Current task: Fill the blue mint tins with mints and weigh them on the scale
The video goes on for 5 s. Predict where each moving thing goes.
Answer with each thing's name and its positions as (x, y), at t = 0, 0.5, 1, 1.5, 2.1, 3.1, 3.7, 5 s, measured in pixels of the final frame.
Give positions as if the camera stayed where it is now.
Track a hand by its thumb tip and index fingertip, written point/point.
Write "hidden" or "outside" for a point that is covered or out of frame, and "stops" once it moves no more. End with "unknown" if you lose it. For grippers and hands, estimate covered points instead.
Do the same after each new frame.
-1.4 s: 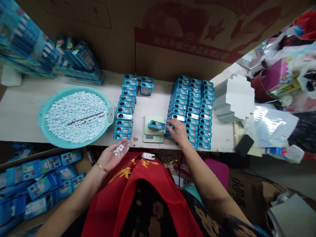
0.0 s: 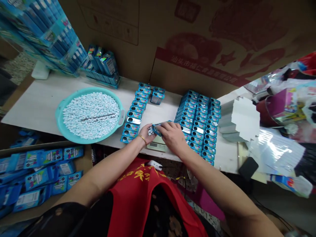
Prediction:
blue mint tin: (161, 128) (168, 131) (168, 132) (165, 133) (165, 133) (164, 132) (155, 103) (157, 104)
handful of white mints: (150, 132) (152, 133) (145, 133) (138, 151) (133, 160) (132, 154) (124, 153) (130, 152)
left hand: (152, 125)/(156, 126) (156, 127)/(157, 126) (147, 127)/(150, 127) (140, 145)/(143, 143) (137, 153)/(139, 153) (134, 149)/(139, 147) (126, 147)/(130, 143) (132, 147)/(137, 145)
right hand: (162, 133)/(156, 128) (165, 140)/(159, 133) (169, 136)/(171, 129) (150, 151)/(146, 145) (138, 159)/(136, 157) (166, 138)/(166, 129) (160, 106)/(157, 100) (175, 141)/(174, 136)

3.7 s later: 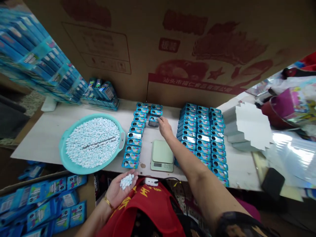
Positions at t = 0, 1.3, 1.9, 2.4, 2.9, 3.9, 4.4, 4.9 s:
blue mint tin: (188, 168) (188, 168) (188, 168) (164, 158) (164, 157) (164, 161) (167, 154) (170, 158)
handful of white mints: (127, 181) (133, 180) (136, 180) (135, 178) (140, 171) (151, 158) (147, 160) (141, 183)
left hand: (129, 174)/(133, 168) (134, 174)/(139, 170) (137, 174)/(142, 169) (135, 171)/(139, 167) unknown
right hand: (160, 124)/(156, 118) (179, 162)/(178, 156) (176, 162)/(173, 159) (167, 157)/(166, 156) (167, 161)/(166, 153) (169, 165)/(162, 156) (170, 158)/(171, 151) (155, 184)/(152, 174)

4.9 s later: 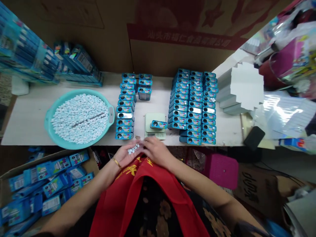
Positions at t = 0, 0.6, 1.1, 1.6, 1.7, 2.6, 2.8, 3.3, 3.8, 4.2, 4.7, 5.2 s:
handful of white mints: (133, 149) (131, 158) (133, 157) (136, 155) (136, 155) (132, 153) (134, 152) (134, 151) (133, 154) (134, 152) stops
left hand: (136, 145)/(138, 140) (137, 154)/(140, 148) (140, 154)/(142, 149) (140, 150)/(143, 146) (139, 150)/(142, 146) (136, 146)/(138, 144) (137, 146)/(141, 143) (136, 144)/(141, 142) (136, 145)/(138, 145) (137, 144)/(143, 143) stops
right hand: (146, 148)/(143, 141) (139, 155)/(135, 153) (140, 154)/(137, 153) (158, 127)/(155, 126) (158, 125)/(155, 123) (138, 154)/(137, 153) (145, 147)/(142, 147) (152, 135)/(148, 134) (139, 153)/(137, 151) (157, 127)/(154, 125) (171, 122)/(168, 120) (159, 131)/(155, 127)

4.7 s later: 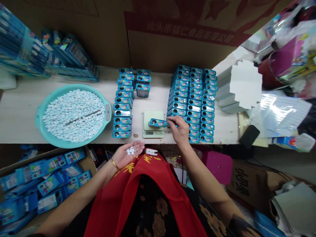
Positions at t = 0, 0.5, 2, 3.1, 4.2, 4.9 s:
blue mint tin: (177, 125) (177, 125) (174, 124) (174, 124) (154, 121) (154, 121)
left hand: (134, 143)/(140, 142) (134, 141)/(140, 140) (130, 144)/(132, 144) (130, 144)/(132, 144) (128, 143)/(131, 140) (134, 140)/(139, 138)
right hand: (169, 121)/(167, 119) (157, 130)/(154, 126) (175, 126)/(171, 123) (174, 127)/(173, 126) (163, 130)/(160, 128) (136, 148)/(132, 148)

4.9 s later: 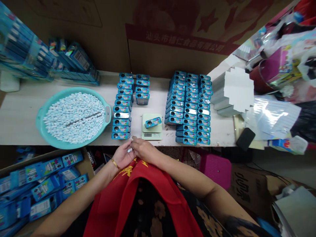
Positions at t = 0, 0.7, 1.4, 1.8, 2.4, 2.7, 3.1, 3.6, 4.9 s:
blue mint tin: (153, 122) (153, 122) (153, 122) (153, 122) (153, 122) (153, 122) (152, 123) (152, 123) (141, 103)
handful of white mints: (130, 150) (135, 143) (131, 151) (131, 149) (132, 149) (123, 151) (125, 151) (123, 151) hidden
left hand: (133, 141)/(137, 139) (138, 138)/(141, 136) (134, 143)/(138, 142) (135, 139)/(139, 139) (135, 140)/(139, 140) (127, 143)/(128, 146) (127, 143)/(129, 144) (124, 144)/(127, 144) (147, 129)/(148, 127)
right hand: (134, 149)/(131, 148) (151, 125)/(146, 123) (135, 152)/(132, 150) (138, 149)/(134, 147) (143, 143)/(138, 141) (161, 129)/(162, 118) (156, 129)/(152, 116) (155, 127)/(152, 118) (178, 126)/(174, 125)

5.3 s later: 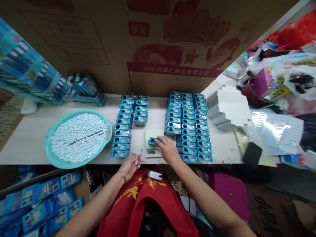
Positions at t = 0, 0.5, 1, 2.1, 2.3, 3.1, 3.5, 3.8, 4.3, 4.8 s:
small handful of white mints: hidden hidden hidden (106, 153) (113, 153) (137, 155) (132, 163) (130, 165) stops
left hand: (140, 157)/(141, 156) (138, 155)/(144, 157) (97, 144)/(94, 140) (106, 147)/(105, 149) (130, 158)/(133, 157) (139, 149)/(143, 148) (134, 156)/(137, 154) (133, 158)/(135, 156) (132, 160)/(134, 157) (131, 161)/(133, 158)
right hand: (157, 147)/(154, 141) (143, 168)/(139, 166) (162, 163)/(158, 161) (127, 170)/(122, 166) (126, 169)/(122, 164) (154, 142)/(150, 141) (166, 141)/(162, 139) (166, 143)/(161, 140) (169, 144)/(162, 139) (162, 147)/(163, 136)

